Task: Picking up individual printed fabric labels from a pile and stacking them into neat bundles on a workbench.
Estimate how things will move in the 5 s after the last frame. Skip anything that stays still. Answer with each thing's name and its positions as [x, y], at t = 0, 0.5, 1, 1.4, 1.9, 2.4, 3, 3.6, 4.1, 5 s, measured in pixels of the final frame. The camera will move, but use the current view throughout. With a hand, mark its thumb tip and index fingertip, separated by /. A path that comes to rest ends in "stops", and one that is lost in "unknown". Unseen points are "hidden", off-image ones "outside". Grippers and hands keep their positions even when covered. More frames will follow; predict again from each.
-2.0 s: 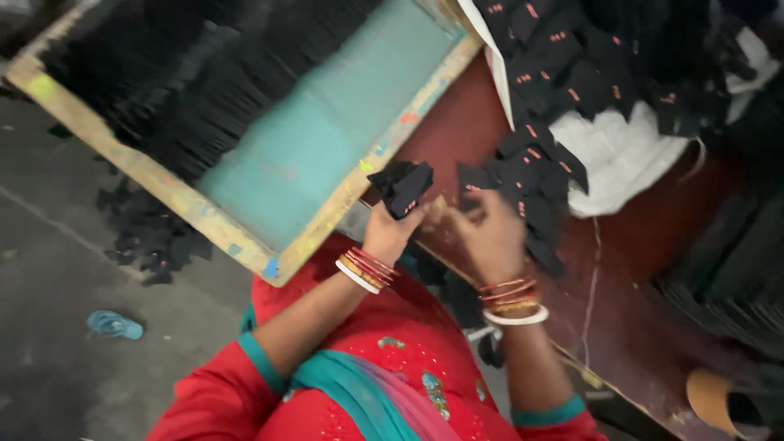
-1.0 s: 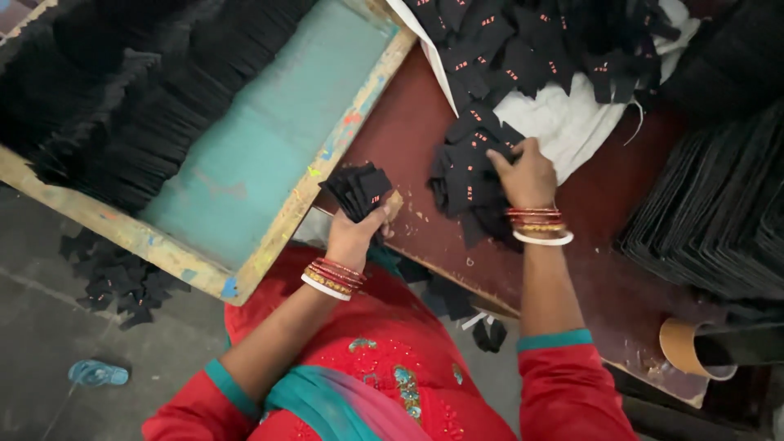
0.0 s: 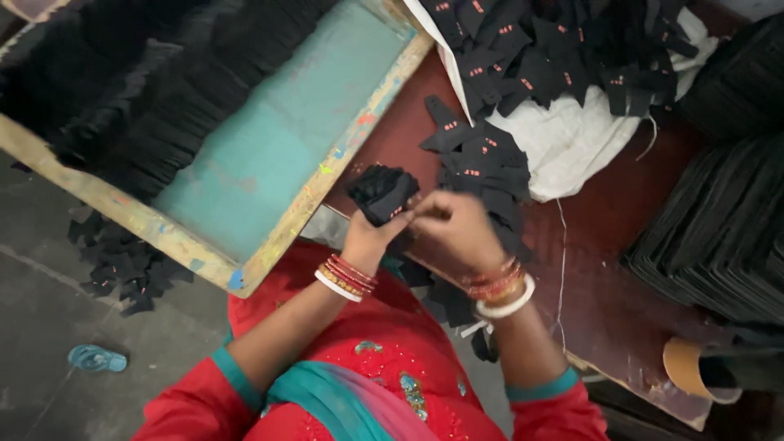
thick bundle of black fabric labels: [382, 194] [346, 181] [385, 207] [380, 198] [370, 201] [402, 192] [377, 181] [381, 190] [396, 189] [416, 190]
black fabric label: [445, 126] [442, 194] hidden hidden hidden hidden hidden hidden hidden hidden
left hand: [409, 216]/[406, 198] [380, 205]/[365, 194] [400, 238]/[388, 218] [408, 222]/[401, 209] [396, 226]/[395, 219] [425, 231]/[423, 220] [402, 219]/[398, 195] [403, 221]/[401, 210] [421, 217]/[417, 203] [435, 230]/[428, 190]
right hand: [416, 225]/[416, 214] [458, 197]/[452, 187] [451, 202]/[473, 188] [463, 199]/[485, 184] [523, 184]/[519, 158] [506, 242]/[484, 232] [494, 205]/[507, 181] [494, 179]/[494, 148] [428, 234]/[432, 213] [488, 199]/[475, 196]

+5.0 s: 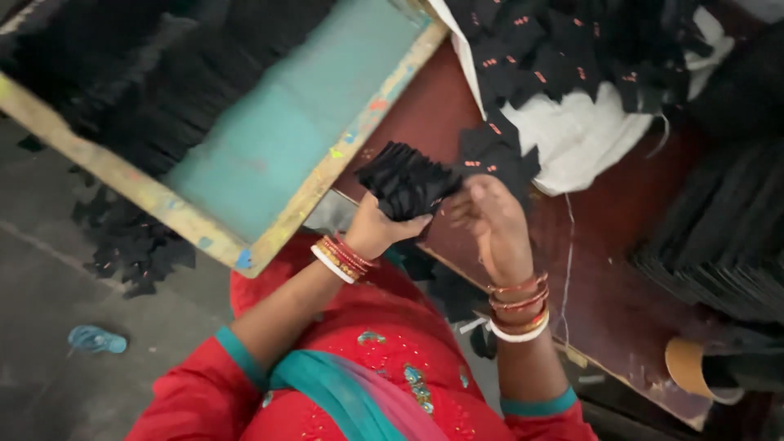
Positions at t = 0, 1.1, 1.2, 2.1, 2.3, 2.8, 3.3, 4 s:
thick bundle of black fabric labels: [408, 181] [436, 201] [427, 204] [433, 197] [434, 200] [434, 197] [445, 202] [441, 210]
left hand: [427, 221]/[419, 181] [435, 242]/[413, 161] [428, 245]/[404, 168] [432, 234]/[415, 180] [429, 235]/[418, 174] [441, 237]/[421, 182] [449, 249]/[426, 168] [438, 247]/[422, 187]
right hand: [480, 189]/[467, 186] [432, 225]/[434, 200] [428, 227]/[431, 205] [428, 229]/[450, 185] [430, 220]/[461, 181] [423, 225]/[454, 172] [432, 228]/[455, 190] [427, 238]/[452, 198]

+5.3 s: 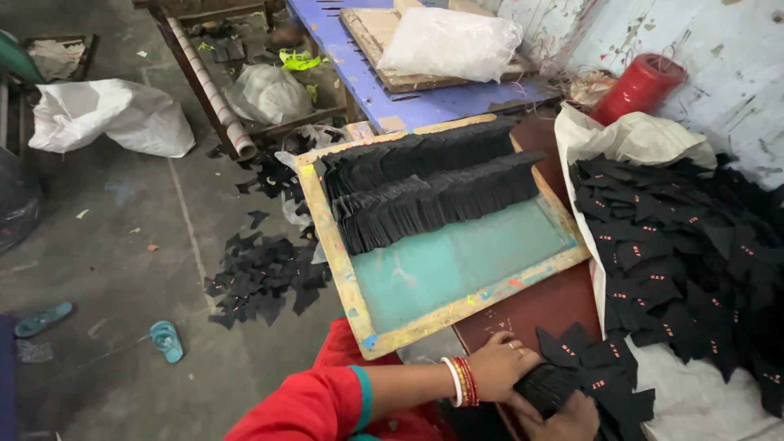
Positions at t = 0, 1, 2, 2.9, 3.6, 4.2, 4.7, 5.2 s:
thick bundle of black fabric labels: [546, 387] [552, 400] [551, 400] [562, 232] [553, 216] [553, 218] [557, 216] [555, 222]
left hand: [532, 420]/[537, 364] [530, 419]/[542, 371] [530, 422]/[540, 365] [502, 363]/[506, 352] [517, 370]/[509, 361] [511, 381]/[511, 363] unknown
right hand: [517, 402]/[552, 382] [516, 409]/[555, 386] [518, 412]/[546, 384] [535, 243]/[545, 229] [531, 232]/[571, 216] [544, 231]/[582, 234] [542, 225]/[585, 233] [545, 231]/[592, 235]

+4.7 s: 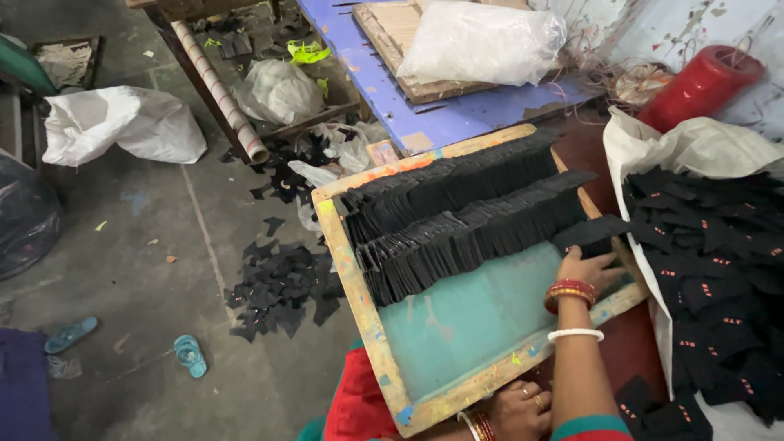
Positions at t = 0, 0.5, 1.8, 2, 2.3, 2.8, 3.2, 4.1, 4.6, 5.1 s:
small bundle of black fabric labels: hidden hidden [532, 386] [514, 367] [530, 372] [533, 369] [545, 377] [520, 357] [546, 396] [516, 360]
black fabric label: hidden hidden [599, 388] [599, 388] [606, 367] hidden hidden hidden hidden hidden
right hand: [573, 247]/[622, 255] [576, 253]/[631, 258] outside/[565, 435] [629, 395]/[613, 368] [615, 401]/[622, 381] [620, 387]/[663, 396] [589, 412]/[607, 411] outside outside [592, 416]/[624, 413]

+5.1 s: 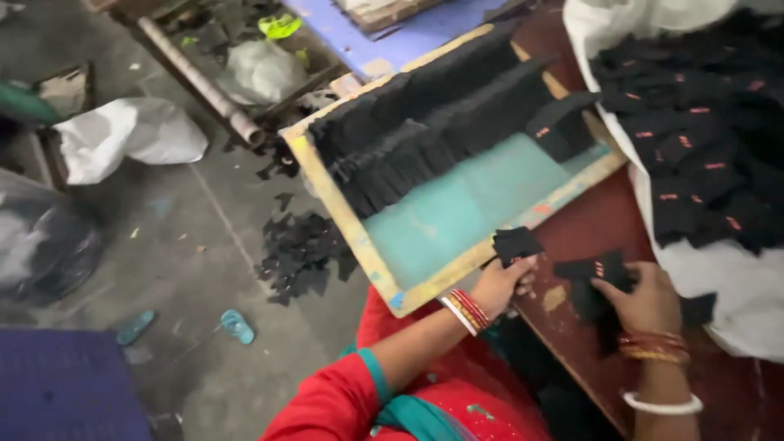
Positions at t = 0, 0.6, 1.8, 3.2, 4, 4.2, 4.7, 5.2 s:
small bundle of black fabric labels: [516, 245] [542, 266] [528, 260] [537, 263] [553, 286] [533, 265] [557, 270] [545, 264]
black fabric label: hidden hidden hidden [640, 287] [640, 287] [618, 289] hidden hidden
left hand: [532, 259]/[530, 270] [556, 286]/[556, 296] [545, 277]/[541, 288] [552, 281]/[556, 284] [571, 298]/[569, 303] [556, 286]/[550, 288] [572, 280]/[571, 291] [561, 292]/[552, 288]
right hand: [598, 280]/[629, 271] [613, 310]/[632, 298] [663, 299]/[681, 283] [619, 340]/[629, 331] [589, 314]/[599, 307] [625, 289]/[609, 271] [591, 300]/[588, 292] [671, 228]/[676, 184]

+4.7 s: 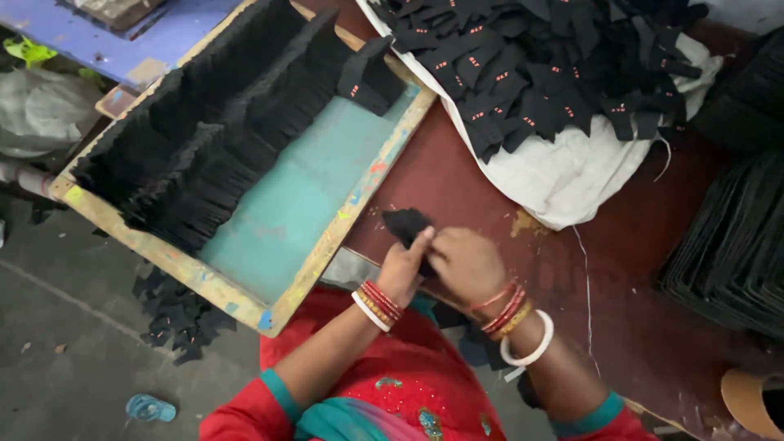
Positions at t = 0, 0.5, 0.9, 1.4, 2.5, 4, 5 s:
small bundle of black fabric labels: [409, 229] [401, 226] [405, 230] [391, 213] [382, 235] [371, 221] [359, 218]
handful of black fabric labels: hidden hidden hidden [463, 228] [440, 272] [440, 272] [450, 276]
left hand: [426, 232]/[429, 242] [422, 246]/[414, 245] [423, 244]/[416, 233] [416, 228]/[415, 227] [402, 246]/[406, 248] [389, 240]/[394, 232] [383, 240]/[382, 230]
right hand: [441, 245]/[437, 239] [490, 154]/[478, 115] [482, 110]/[463, 95] [485, 258]/[462, 226] [436, 243]/[451, 222] [461, 222]/[481, 212] [484, 291]/[471, 275]

